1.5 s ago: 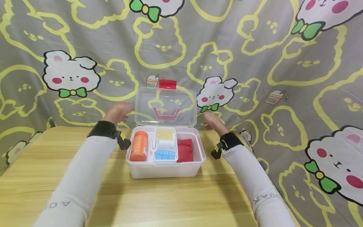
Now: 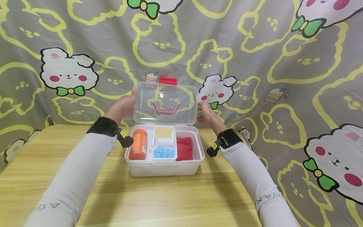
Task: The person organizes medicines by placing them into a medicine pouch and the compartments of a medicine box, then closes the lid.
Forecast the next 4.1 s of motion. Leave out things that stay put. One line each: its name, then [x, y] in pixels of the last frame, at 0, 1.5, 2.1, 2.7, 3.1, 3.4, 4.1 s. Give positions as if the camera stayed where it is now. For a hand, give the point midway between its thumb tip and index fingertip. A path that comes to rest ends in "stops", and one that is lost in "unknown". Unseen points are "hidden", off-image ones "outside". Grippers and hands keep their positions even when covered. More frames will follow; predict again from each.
left hand: [134, 94] [128, 109] [132, 129] [132, 137] stops
right hand: [198, 104] [203, 114] [200, 134] [198, 142] [198, 139] stops

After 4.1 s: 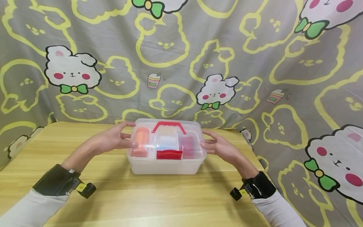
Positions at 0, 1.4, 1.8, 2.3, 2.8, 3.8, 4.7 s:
left hand: [136, 135] [159, 147] [158, 150] [158, 153] [158, 153] [159, 154] [159, 147]
right hand: [200, 138] [178, 149] [177, 152] [176, 153] [176, 155] [176, 155] [175, 147]

